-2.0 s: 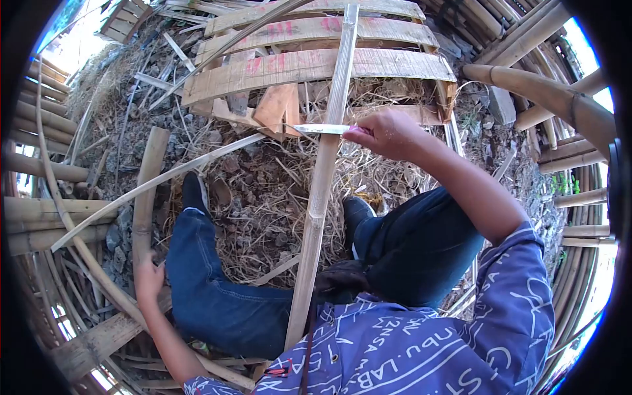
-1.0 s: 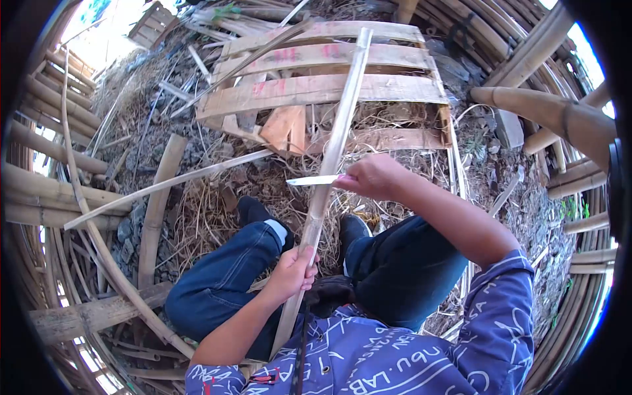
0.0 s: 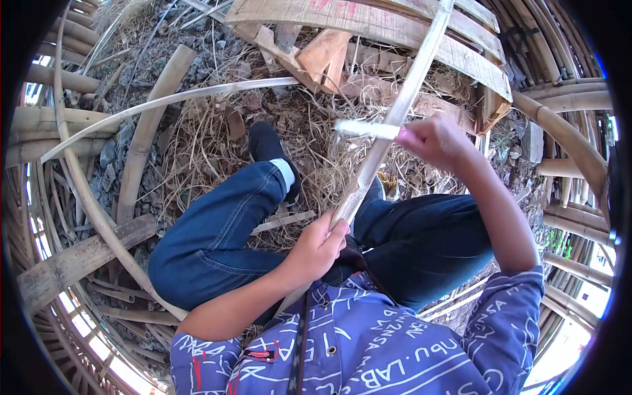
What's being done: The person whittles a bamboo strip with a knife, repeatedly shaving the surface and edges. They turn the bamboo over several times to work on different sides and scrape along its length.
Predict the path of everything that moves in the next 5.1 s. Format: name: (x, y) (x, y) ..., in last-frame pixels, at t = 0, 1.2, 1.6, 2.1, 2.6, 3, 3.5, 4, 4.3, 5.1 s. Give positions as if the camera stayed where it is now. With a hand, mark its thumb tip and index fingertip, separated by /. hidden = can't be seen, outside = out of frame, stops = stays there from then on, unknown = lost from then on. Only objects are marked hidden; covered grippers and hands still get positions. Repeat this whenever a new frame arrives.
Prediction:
flat split bamboo strip: (361, 183) (363, 177) (365, 168) (359, 166) (367, 174) (343, 180) (350, 192) (344, 196) (346, 195) (339, 207)
knife with pink handle: (380, 131) (376, 126) (419, 80) (421, 72) (441, 59) (361, 142) (425, 71) (360, 161) (424, 84) (364, 167)
left hand: (347, 219)/(347, 229) (346, 218)/(345, 225) (341, 214)/(341, 216) (333, 216)/(332, 216) (321, 251)/(313, 250) (298, 257)/(297, 270) (311, 264)/(307, 277) stops
right hand: (398, 133)/(411, 136) (394, 132)/(418, 148) (423, 89)/(440, 119) (429, 77)/(452, 111) (444, 71)/(455, 95) (381, 150)/(409, 153) (428, 91)/(449, 111) (376, 169)/(404, 173) (432, 95)/(445, 121) (369, 178)/(399, 179)

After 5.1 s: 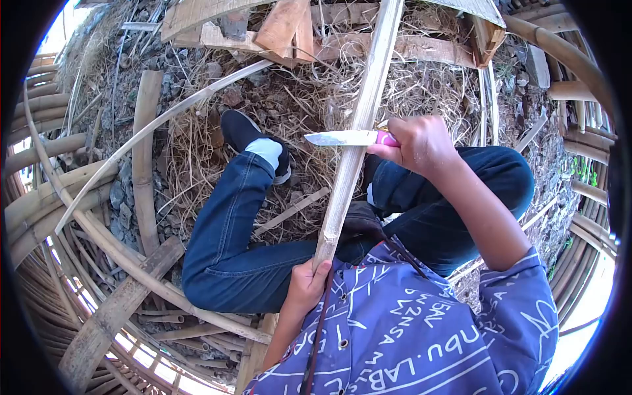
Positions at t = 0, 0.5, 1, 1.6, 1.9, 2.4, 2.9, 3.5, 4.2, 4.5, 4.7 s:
flat split bamboo strip: (344, 188) (342, 186) (335, 187) (340, 187) (341, 191) (334, 212) (317, 199) (321, 186) (343, 179) (339, 179) (338, 174)
knife with pink handle: (357, 138) (359, 121) (375, 83) (322, 228) (325, 227) (398, 90) (315, 230) (320, 206) (344, 147) (352, 139) (337, 183)
left hand: (327, 257)/(328, 267) (327, 259)/(327, 269) (317, 262)/(319, 274) (322, 259)/(328, 272) (326, 261)/(327, 275) (321, 273)/(323, 286) (309, 264)/(315, 280) (317, 244)/(321, 253) (335, 232)/(336, 240) stops
right hand: (366, 150)/(401, 141) (381, 108)/(410, 108) (393, 105)/(409, 117) (336, 240)/(363, 227) (337, 237)/(365, 224) (400, 118)/(413, 126) (327, 243)/(358, 233) (331, 222)/(361, 214) (362, 159)/(388, 158) (367, 158)/(393, 161) (349, 195)/(377, 192)

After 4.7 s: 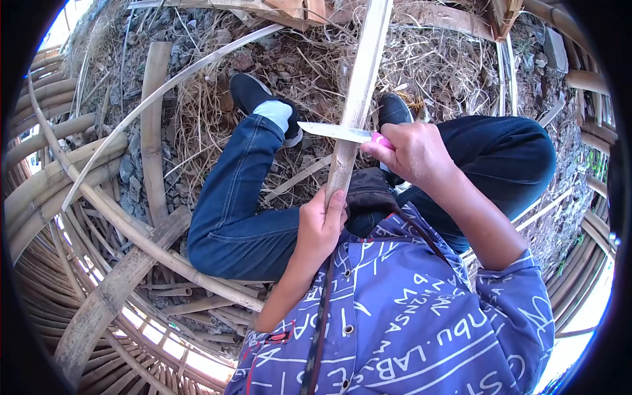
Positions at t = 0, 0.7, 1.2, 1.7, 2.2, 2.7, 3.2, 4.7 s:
flat split bamboo strip: (351, 125) (332, 129) (342, 126) (337, 151) (334, 160) (335, 156) (339, 155) (331, 158)
knife with pink handle: (350, 134) (346, 109) (368, 1) (361, 26) (356, 55) (355, 46) (350, 38) outside
left hand: (341, 187)/(344, 202) (330, 184)/(334, 201) (334, 203)/(336, 218) (327, 230)/(327, 238) (325, 232)/(328, 242) (330, 225)/(332, 238) (328, 225)/(330, 225) (324, 236)/(326, 236)
right hand: (362, 146)/(393, 146) (364, 122)/(385, 130) (378, 14)/(403, 33) (382, 30)/(405, 49) (384, 69)/(398, 73) (383, 40)/(398, 51) (382, 33)/(402, 47) (404, 1)/(418, 14)

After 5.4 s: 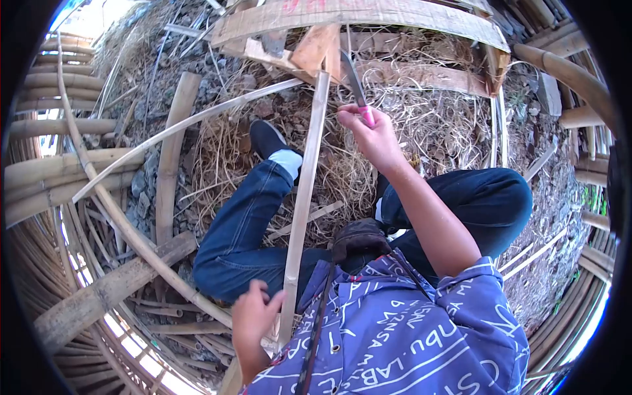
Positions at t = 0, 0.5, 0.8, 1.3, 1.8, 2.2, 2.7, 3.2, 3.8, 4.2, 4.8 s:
flat split bamboo strip: (294, 252) (303, 208) (297, 203) (344, 161) (355, 161) (356, 159) (355, 160) (356, 165) (351, 168) (351, 155) (347, 150)
knife with pink handle: (357, 92) (369, 111) (367, 115) (423, 130) (374, 117) (367, 123) (376, 93) (361, 116) (394, 94) (418, 79) (404, 84)
left hand: (288, 291)/(267, 285) (317, 199)/(294, 190) (308, 219)/(302, 233) (349, 187)/(342, 202) (364, 176)/(358, 183) (366, 174)/(359, 181) (364, 175)/(360, 184) (364, 181)/(357, 189) (356, 194)/(340, 194) (359, 175)/(339, 173) (356, 171)/(331, 166)
right hand: (343, 112)/(340, 116) (355, 131)/(357, 137) (355, 140)/(359, 148) (422, 133)/(416, 159) (388, 128)/(401, 143) (377, 132)/(400, 138) (381, 111)/(401, 117) (382, 111)/(400, 115) (412, 94)/(415, 123) (378, 111)/(386, 95) (377, 110)/(377, 114)

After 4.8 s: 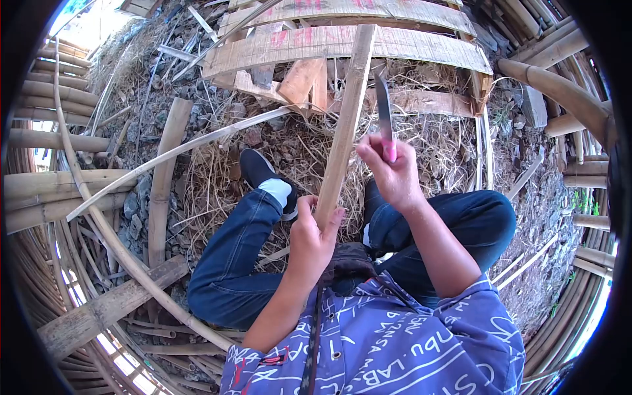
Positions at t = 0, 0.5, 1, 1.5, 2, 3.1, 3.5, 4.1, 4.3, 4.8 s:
flat split bamboo strip: (332, 185) (319, 176) (338, 183) (336, 181) (337, 185) (341, 182) (341, 194) (345, 188) (349, 176) (351, 180)
knife with pink handle: (385, 120) (423, 125) (365, 76) (369, 77) (374, 73) (377, 78) (404, 57) (384, 63) (369, 73) (385, 61)
left hand: (340, 205)/(317, 199) (331, 195)/(312, 199) (343, 207)/(330, 213) (339, 203)/(326, 210) (341, 208)/(326, 216) (345, 207)/(329, 213) (344, 218)/(329, 224) (343, 218)/(341, 221) (345, 204)/(342, 205) (346, 207)/(343, 211)
right hand: (359, 147)/(359, 151) (408, 138)/(409, 153) (380, 83)/(399, 99) (378, 84)/(399, 91) (385, 79)/(407, 88) (394, 86)/(406, 101) (409, 68)/(428, 82) (393, 70)/(408, 97) (386, 79)/(407, 100) (394, 70)/(414, 88)

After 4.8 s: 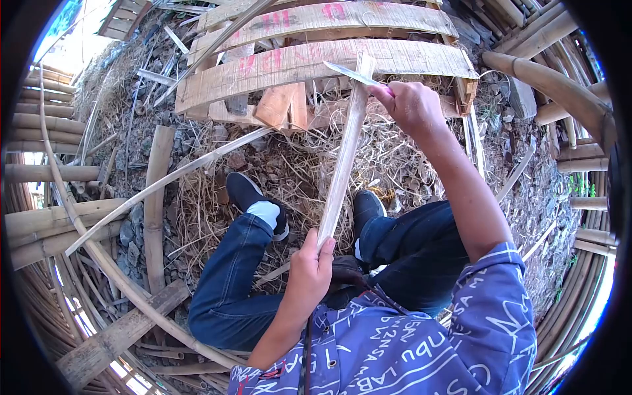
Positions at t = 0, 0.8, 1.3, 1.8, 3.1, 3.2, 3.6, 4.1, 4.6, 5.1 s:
flat split bamboo strip: (333, 207) (335, 217) (297, 216) (327, 206) (342, 209) (346, 210) (368, 220) (373, 220) (365, 210) (358, 206)
knife with pink handle: (359, 77) (381, 74) (430, 67) (356, 100) (445, 44) (443, 32) (422, 25) (427, 23) (414, 35) (424, 68)
left hand: (330, 237)/(327, 239) (332, 243)/(329, 243) (304, 241)/(302, 243) (323, 235)/(316, 230) (336, 243)/(330, 234) (342, 244)/(336, 239) (354, 253)/(348, 246) (360, 253)/(353, 249) (354, 240)/(345, 229) (352, 234)/(345, 229)
right hand: (370, 87)/(394, 102) (390, 84)/(412, 99) (434, 78)/(449, 100) (370, 104)/(393, 124) (434, 68)/(435, 67) (431, 60)/(428, 48) (423, 53)/(416, 46) (425, 53)/(423, 51) (423, 61)/(422, 62) (418, 71)/(418, 65)

